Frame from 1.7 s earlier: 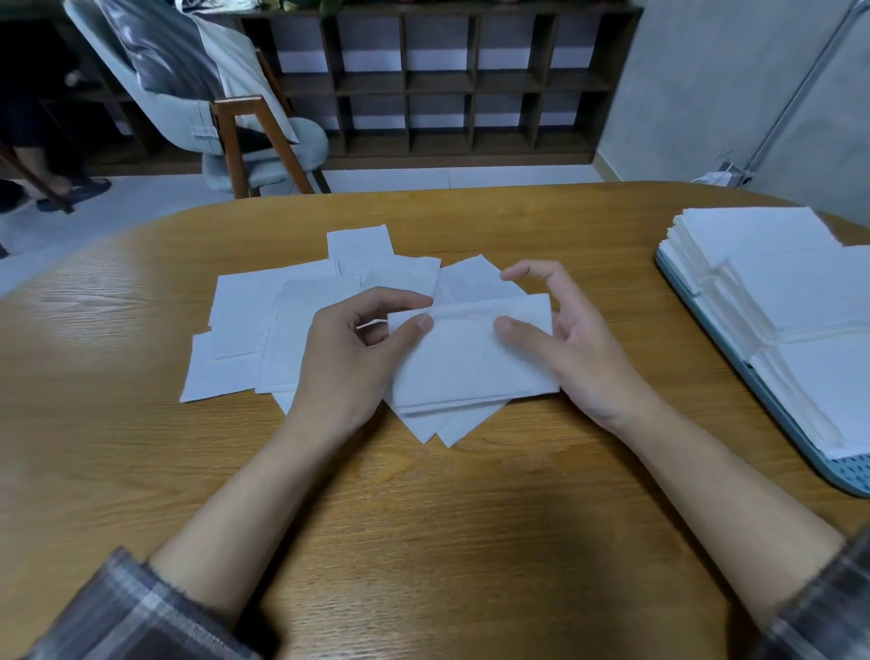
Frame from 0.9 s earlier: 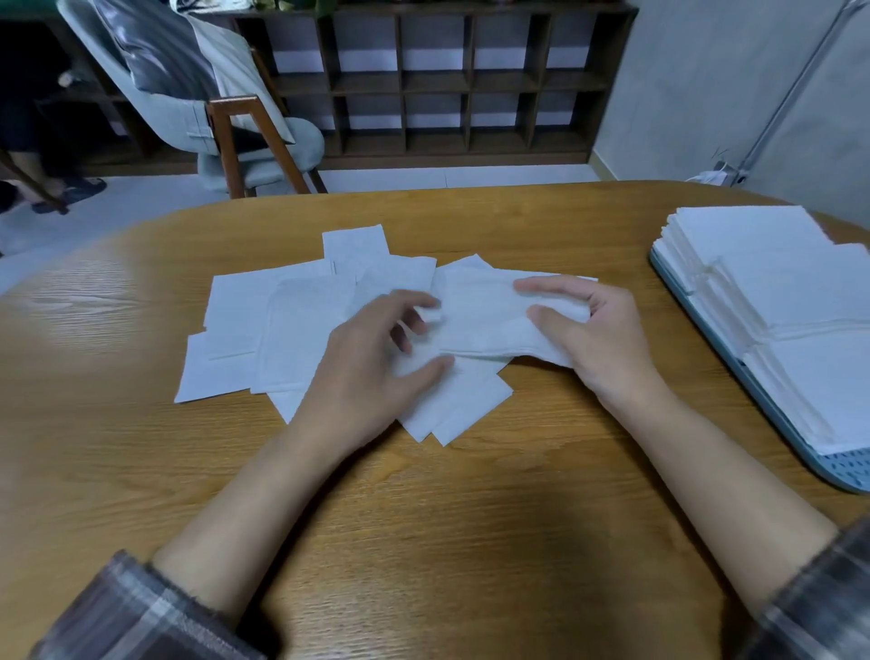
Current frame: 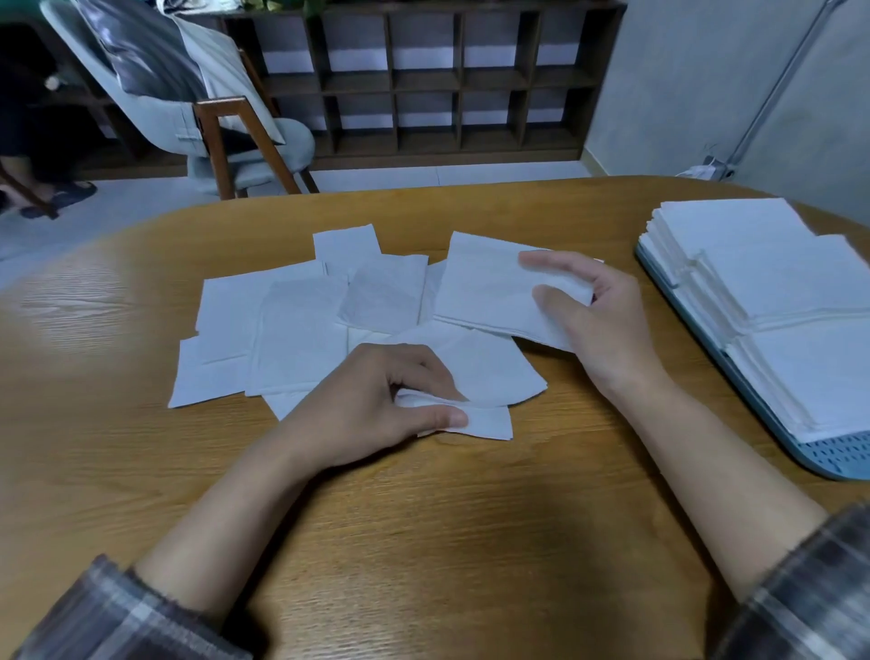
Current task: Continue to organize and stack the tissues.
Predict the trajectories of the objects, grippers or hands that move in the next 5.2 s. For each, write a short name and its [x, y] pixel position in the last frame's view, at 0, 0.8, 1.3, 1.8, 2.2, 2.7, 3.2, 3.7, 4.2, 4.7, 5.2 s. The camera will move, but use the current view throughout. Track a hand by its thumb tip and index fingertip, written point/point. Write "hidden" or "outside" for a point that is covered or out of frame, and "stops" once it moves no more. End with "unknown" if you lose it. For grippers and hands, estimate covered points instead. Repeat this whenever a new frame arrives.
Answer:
stack of folded white tissues: [514, 290] [481, 302] [462, 347] [473, 335] [453, 338] [515, 297] [502, 306] [490, 280] [468, 343] [485, 323] [466, 333]
white tissue: [469, 367] [444, 356] [456, 339] hidden hidden hidden hidden hidden hidden hidden hidden
white tissue: [473, 422] [469, 443] [469, 443] [469, 443] [469, 443] [485, 451] [490, 447] [472, 340] [467, 339] hidden hidden
white tissue: hidden hidden hidden hidden hidden [502, 539] [488, 465] stops
left hand: [460, 415]/[459, 412] [411, 317]/[426, 325] [424, 333]/[432, 330] [425, 322]/[417, 291] [415, 329]/[402, 266] [449, 411]/[476, 362] [462, 395]/[461, 388] [413, 319]/[410, 322] [427, 334]/[431, 318] [409, 305]/[414, 310] [417, 333]/[432, 324]
right hand: [542, 290]/[522, 261] [474, 329]/[469, 326] [468, 333]/[473, 268] [482, 320]/[492, 243] [478, 332]/[464, 311] [542, 296]/[520, 272] [527, 301]/[506, 277] [529, 273]/[489, 293] [485, 320]/[479, 299] [504, 303]/[509, 239] [490, 331]/[474, 309]

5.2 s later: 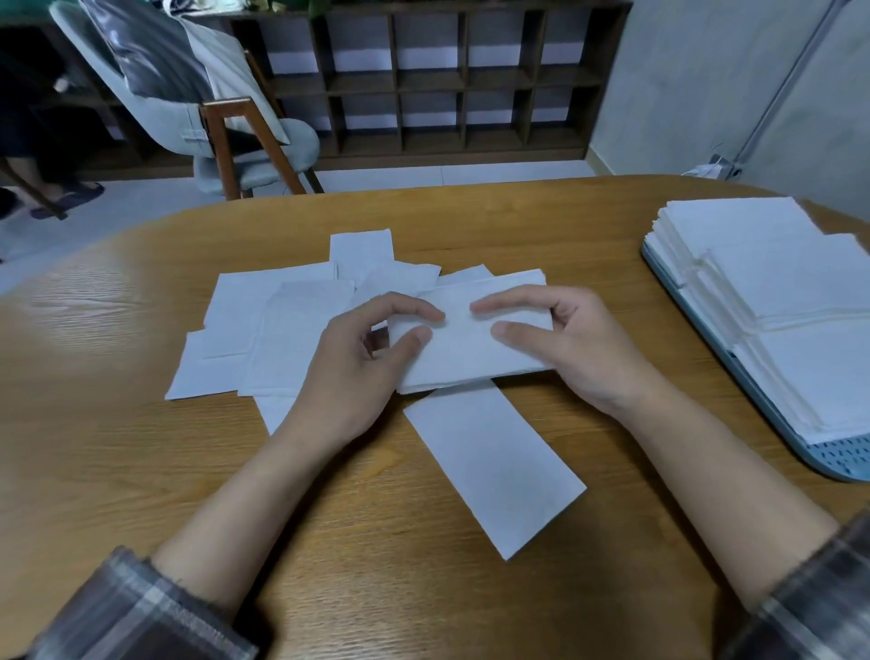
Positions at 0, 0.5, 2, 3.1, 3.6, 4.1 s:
stack of folded white tissues: [470, 332] [500, 307] [469, 340] [515, 287] [508, 290] [554, 304]
white tissue: [492, 463] [505, 464] [469, 339] hidden hidden hidden
white tissue: [465, 275] [465, 275] [465, 275] [491, 370] [476, 355] [454, 315]
left hand: [422, 332]/[437, 323] [471, 414]/[495, 386] [427, 328]/[432, 316] [466, 384]/[461, 386] [440, 361]/[453, 346] [401, 304]/[404, 317]
right hand: [495, 330]/[479, 309] [526, 306]/[505, 283] [491, 318]/[484, 290] [543, 289]/[525, 265] [534, 292]/[517, 268] [571, 239]/[506, 274]

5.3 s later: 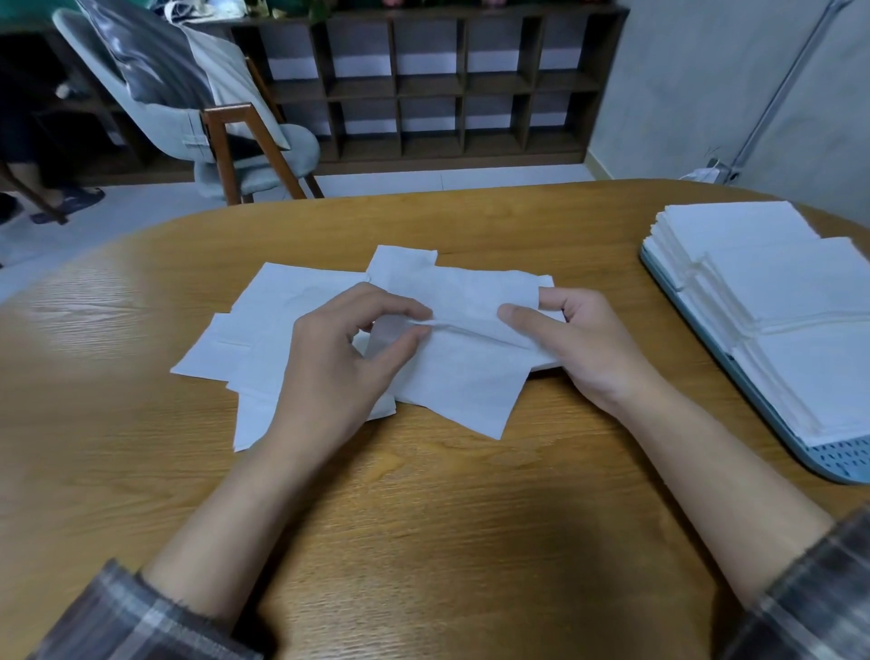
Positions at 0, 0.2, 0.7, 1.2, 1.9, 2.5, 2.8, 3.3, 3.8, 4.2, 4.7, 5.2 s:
stack of folded white tissues: [546, 333] [544, 335] [488, 301] [481, 299] [477, 345] [494, 311] [515, 295] [503, 297] [473, 294] [459, 338] stops
white tissue: [462, 343] [460, 348] [471, 346] [463, 364] [477, 347] hidden hidden hidden hidden hidden hidden hidden
white tissue: hidden hidden hidden [403, 275] [403, 275] [403, 275] [474, 371] [484, 380] [460, 355] [460, 343] [459, 342] [458, 335]
white tissue: hidden hidden hidden hidden hidden hidden [435, 444] [449, 427] stops
loose pile of white tissues: [269, 340] [269, 340] [269, 340] [269, 340] [269, 340] [269, 340] [349, 323] [344, 314] stops
left hand: [419, 329]/[425, 317] [428, 335]/[431, 308] [428, 325]/[426, 323] [425, 321]/[426, 321] [422, 317]/[422, 309] [424, 348]/[406, 307] [472, 420]/[461, 368] [443, 391]/[455, 388] [419, 333]/[425, 308] [421, 326]/[432, 316] [425, 330]/[434, 318] [433, 332]/[416, 275]
right hand: [506, 310]/[493, 307] [502, 314]/[488, 311] [517, 271]/[495, 304] [489, 318]/[479, 321] [493, 314]/[492, 256] [525, 308]/[505, 289] [547, 296]/[527, 273] [534, 303]/[514, 274] [490, 316]/[479, 309] [479, 329]/[487, 253] [484, 328]/[486, 261] [490, 324]/[480, 274]

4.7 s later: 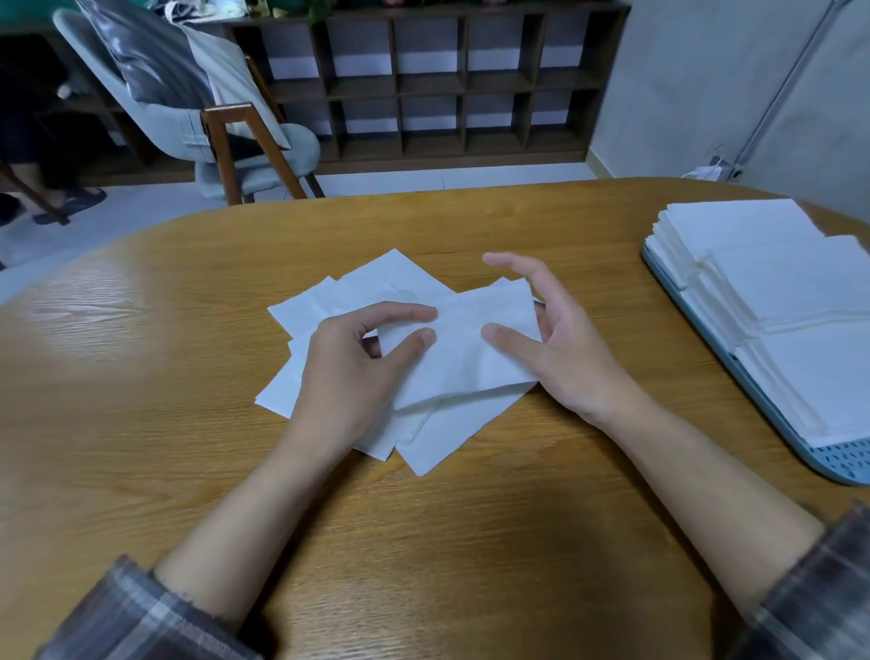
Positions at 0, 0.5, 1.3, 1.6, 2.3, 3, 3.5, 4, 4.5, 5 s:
stack of folded white tissues: [462, 340] [459, 336] [491, 307] [521, 292] [467, 351] [466, 348] [463, 329] [519, 291] [506, 293] [485, 294]
white tissue: [451, 426] [451, 426] [489, 377] [461, 355] [466, 347] hidden hidden hidden hidden hidden
white tissue: hidden hidden hidden hidden hidden hidden [421, 410] [469, 355] [502, 373] [464, 356]
loose pile of white tissues: [340, 308] [340, 308] [340, 308] [340, 308] [340, 308] [340, 308] [340, 308] [340, 308] [339, 349] [300, 356]
left hand: [426, 331]/[434, 318] [434, 332]/[416, 275] [465, 394]/[467, 400] [436, 331]/[439, 340] [417, 329]/[436, 328] [475, 383]/[452, 306] [429, 324]/[400, 270] [463, 386]/[452, 316] [474, 400]/[468, 402] [434, 335]/[431, 308]
right hand: [485, 328]/[486, 261] [490, 324]/[481, 274] [521, 312]/[500, 285] [492, 312]/[480, 327] [481, 346]/[469, 295] [476, 353]/[488, 248] [491, 343]/[476, 287] [538, 302]/[525, 272] [534, 304]/[516, 275] [497, 313]/[485, 317]

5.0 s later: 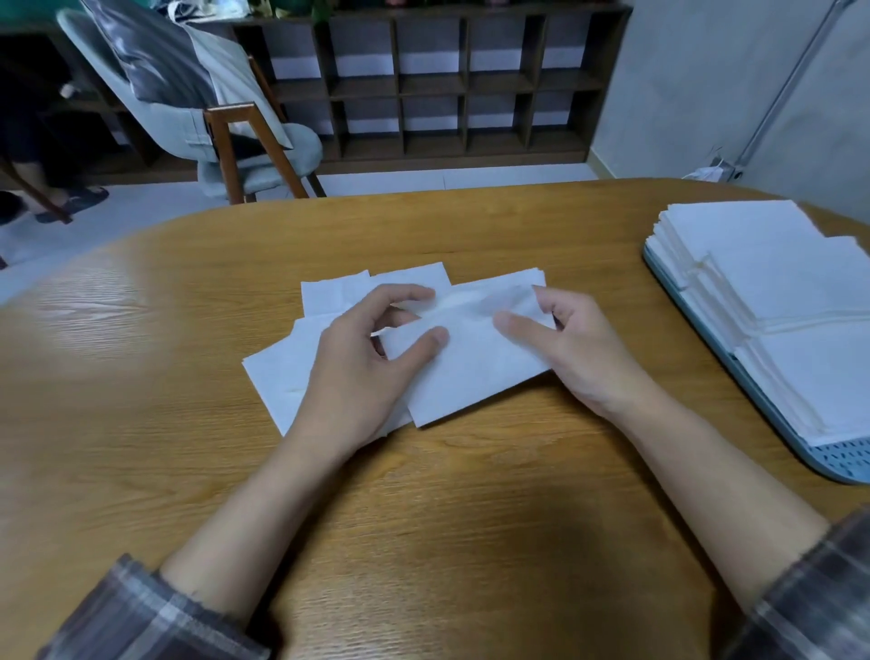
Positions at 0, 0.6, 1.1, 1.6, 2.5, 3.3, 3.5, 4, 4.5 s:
stack of folded white tissues: [487, 293] [468, 334] [473, 316] [515, 288] [508, 291] [486, 292] [484, 290] [483, 263] [460, 325]
white tissue: [465, 354] [464, 334] hidden hidden hidden hidden hidden hidden hidden
white tissue: hidden hidden hidden [447, 385] [455, 367] [446, 340] [457, 335] [453, 322] [456, 324]
loose pile of white tissues: [306, 351] [306, 351] [306, 351] [395, 372] [434, 433] stops
left hand: [435, 333]/[433, 306] [422, 318]/[421, 291] [436, 336]/[420, 268] [467, 414]/[467, 358] [458, 381]/[479, 361] [421, 331]/[385, 381] [425, 329]/[400, 375] [409, 305]/[399, 283] [412, 309]/[417, 297]
right hand: [498, 312]/[486, 315] [489, 330]/[496, 244] [500, 326]/[483, 308] [540, 300]/[522, 274] [533, 301]/[513, 276] [507, 307]/[494, 287] [500, 310]/[487, 290] [505, 301]/[497, 290] [485, 316]/[483, 265]

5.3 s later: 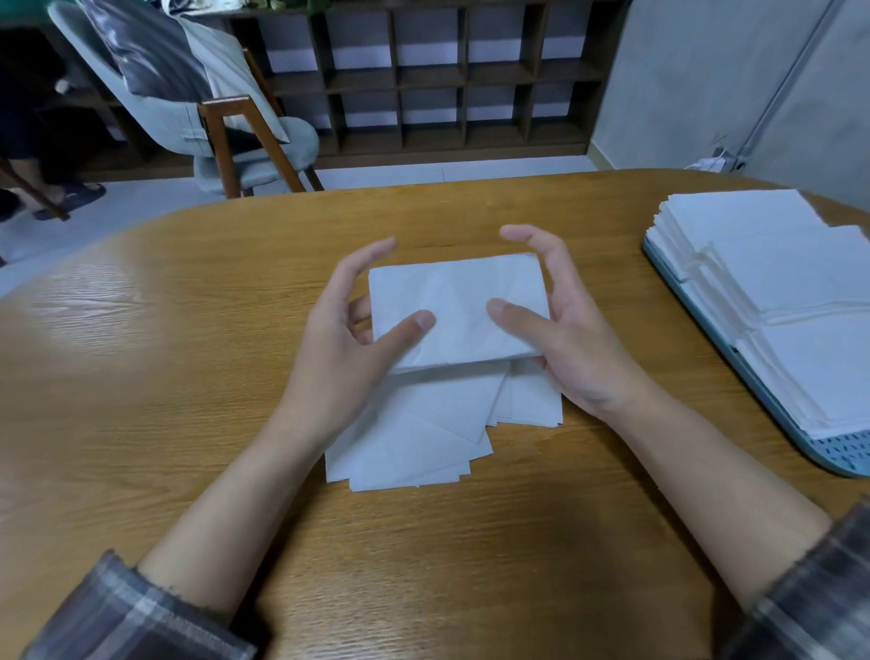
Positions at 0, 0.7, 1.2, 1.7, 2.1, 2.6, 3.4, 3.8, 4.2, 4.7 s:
stack of folded white tissues: [458, 312] [496, 291] [479, 272] [453, 326] [454, 325] [448, 321] [506, 290] [500, 295] [490, 297] [521, 295]
white tissue: [451, 400] [457, 371] [446, 327] [449, 327] [452, 325] hidden hidden hidden hidden hidden
white tissue: hidden hidden [416, 428] [416, 428] [416, 428] [416, 428] [435, 419] [438, 419] [448, 412] [454, 341]
loose pile of white tissues: [415, 438] [415, 438] [415, 438] [415, 438] [415, 438] [415, 438] [435, 453] [438, 454] [455, 473] [454, 462]
left hand: [429, 315]/[398, 243] [445, 401]/[450, 389] [433, 336]/[428, 304] [412, 310]/[414, 300] [420, 314]/[417, 294] [423, 314]/[386, 236] [440, 382]/[412, 367] [439, 385]/[441, 355] [441, 398]/[439, 379] [427, 327]/[413, 297]
right hand: [490, 304]/[495, 239] [516, 302]/[501, 270] [491, 298]/[493, 299] [477, 320]/[473, 274] [482, 310]/[488, 241] [478, 320]/[473, 256] [535, 298]/[511, 270] [529, 301]/[504, 275] [520, 304]/[497, 278] [483, 319]/[478, 317]

